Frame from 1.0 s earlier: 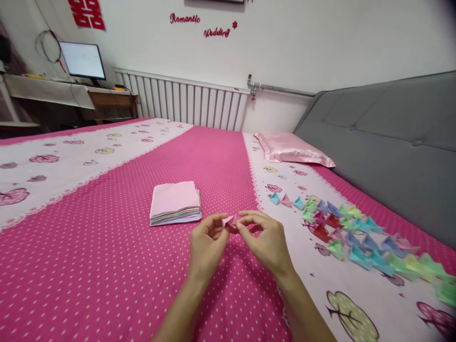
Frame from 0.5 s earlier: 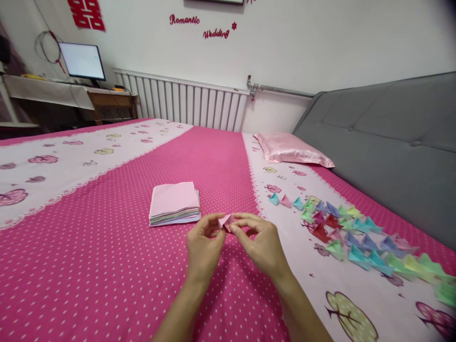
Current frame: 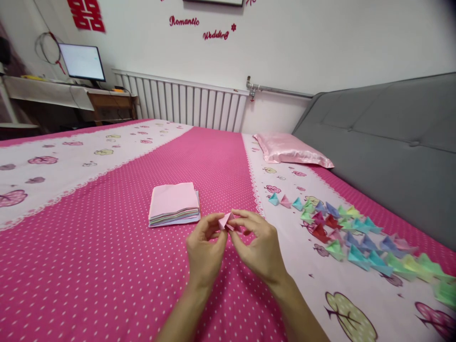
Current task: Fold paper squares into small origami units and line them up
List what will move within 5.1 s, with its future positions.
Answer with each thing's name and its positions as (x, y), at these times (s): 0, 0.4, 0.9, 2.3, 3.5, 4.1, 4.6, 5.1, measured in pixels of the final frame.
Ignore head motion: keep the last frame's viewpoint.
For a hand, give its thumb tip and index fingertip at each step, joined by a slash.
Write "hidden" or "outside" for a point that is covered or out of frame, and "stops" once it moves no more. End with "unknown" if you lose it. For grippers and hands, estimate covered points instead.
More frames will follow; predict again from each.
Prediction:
left hand: (228, 227)/(223, 216) (235, 227)/(228, 211) (226, 221)/(230, 212) (217, 217)/(225, 215) (227, 224)/(227, 215) (227, 223)/(225, 214) (228, 223)/(224, 214) (231, 223)/(226, 213)

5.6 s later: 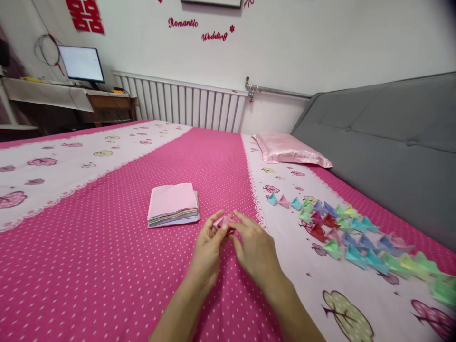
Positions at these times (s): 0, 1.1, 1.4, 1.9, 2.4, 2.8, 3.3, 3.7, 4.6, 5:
pink origami boat: (224, 223) (223, 230) (222, 231) (223, 227) (222, 227) (222, 229) (224, 232) (224, 227) (224, 223) (212, 231)
left hand: (230, 224)/(224, 211) (217, 222)/(224, 218) (215, 218)/(224, 218) (217, 222)/(224, 215) (222, 226)/(224, 219) (223, 225)/(224, 220) (225, 234)/(227, 222) (221, 229)/(227, 221) (211, 216)/(221, 213) (207, 215)/(222, 208)
right hand: (237, 233)/(226, 221) (237, 235)/(227, 230) (236, 234)/(229, 233) (237, 232)/(231, 232) (234, 234)/(226, 232) (234, 237)/(225, 230) (235, 242)/(227, 243) (238, 238)/(231, 239) (234, 233)/(228, 232) (215, 245)/(213, 233)

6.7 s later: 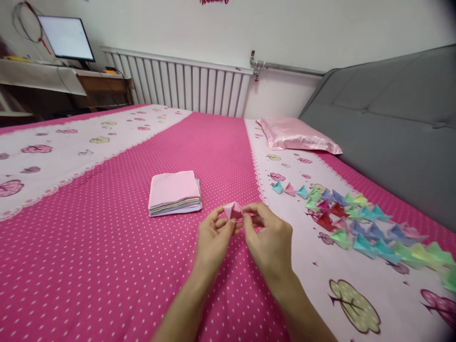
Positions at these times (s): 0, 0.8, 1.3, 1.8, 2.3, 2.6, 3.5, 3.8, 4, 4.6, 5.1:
pink origami boat: (233, 211) (233, 212) (229, 212) (238, 224) (240, 228) stops
left hand: (242, 218)/(235, 207) (242, 220)/(242, 210) (237, 216)/(240, 211) (239, 223)/(244, 225) (243, 226)/(242, 230) (243, 226)/(241, 229) (240, 228)/(238, 227) (242, 226)/(238, 228) (242, 222)/(239, 228) (245, 225)/(238, 227) (241, 224)/(238, 224)
right hand: (249, 214)/(242, 211) (242, 215)/(236, 207) (235, 219)/(229, 214) (248, 211)/(246, 206) (241, 223)/(238, 218) (239, 225)/(238, 219) (238, 228)/(237, 217) (236, 226)/(237, 218) (237, 225)/(237, 218) stops

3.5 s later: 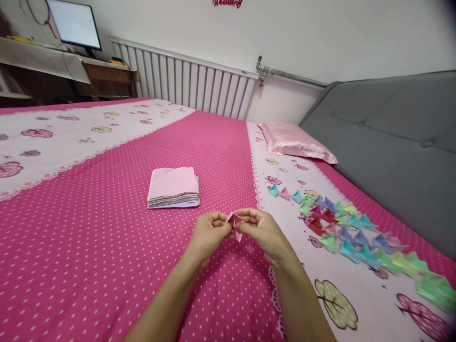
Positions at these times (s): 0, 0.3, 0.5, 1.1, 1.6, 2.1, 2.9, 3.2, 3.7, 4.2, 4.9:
pink origami boat: (235, 225) (235, 225) (234, 224) (235, 223) (233, 225) (233, 227) (229, 227) (229, 227) (228, 230) (224, 215) (226, 216)
left hand: (236, 225)/(234, 224) (238, 223)/(234, 224) (238, 218)/(235, 224) (241, 221)/(235, 223) (238, 221)/(234, 220) (238, 225)/(235, 228) (225, 233)/(231, 236) (225, 232)/(229, 239) (226, 229)/(230, 233) (227, 211)/(224, 206) (226, 217)/(226, 211)
right hand: (234, 224)/(234, 215) (233, 223)/(233, 216) (234, 221)/(234, 215) (234, 221)/(233, 214) (235, 219)/(234, 215) (237, 217)/(231, 216) (236, 224)/(231, 224) (235, 223)/(231, 225) (244, 215)/(239, 214) (235, 228)/(228, 216) (228, 234)/(229, 232)

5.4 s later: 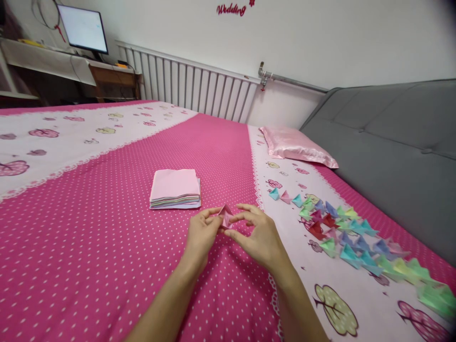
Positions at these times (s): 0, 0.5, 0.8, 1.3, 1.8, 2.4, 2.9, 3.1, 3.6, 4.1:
left hand: (227, 215)/(225, 209) (232, 215)/(231, 210) (233, 216)/(231, 210) (226, 216)/(226, 209) (228, 220)/(227, 211) (226, 223)/(227, 212) (232, 223)/(233, 214) (234, 221)/(234, 215) (233, 221)/(233, 214) (239, 224)/(234, 215)
right hand: (229, 230)/(229, 222) (235, 223)/(235, 221) (236, 222)/(235, 221) (235, 226)/(232, 219) (236, 228)/(229, 226) (236, 227)/(236, 221) (239, 223)/(235, 223) stops

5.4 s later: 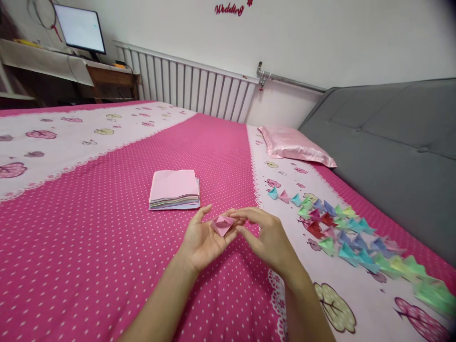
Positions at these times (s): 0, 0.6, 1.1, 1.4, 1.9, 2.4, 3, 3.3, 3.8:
pink origami boat: (224, 224) (237, 208) (261, 203) (294, 204) stops
left hand: (216, 206)/(233, 210) (220, 203)/(229, 207) (217, 202)/(225, 205) (215, 202)/(222, 206) (215, 204)/(221, 206) (210, 202)/(215, 203) stops
right hand: (245, 227)/(231, 217) (247, 217)/(241, 215) (268, 213)/(263, 211) (299, 211)/(295, 210) (300, 208)/(296, 207) (328, 194)/(332, 189) (305, 207)/(301, 202) (298, 210)/(296, 206) (300, 210)/(297, 207)

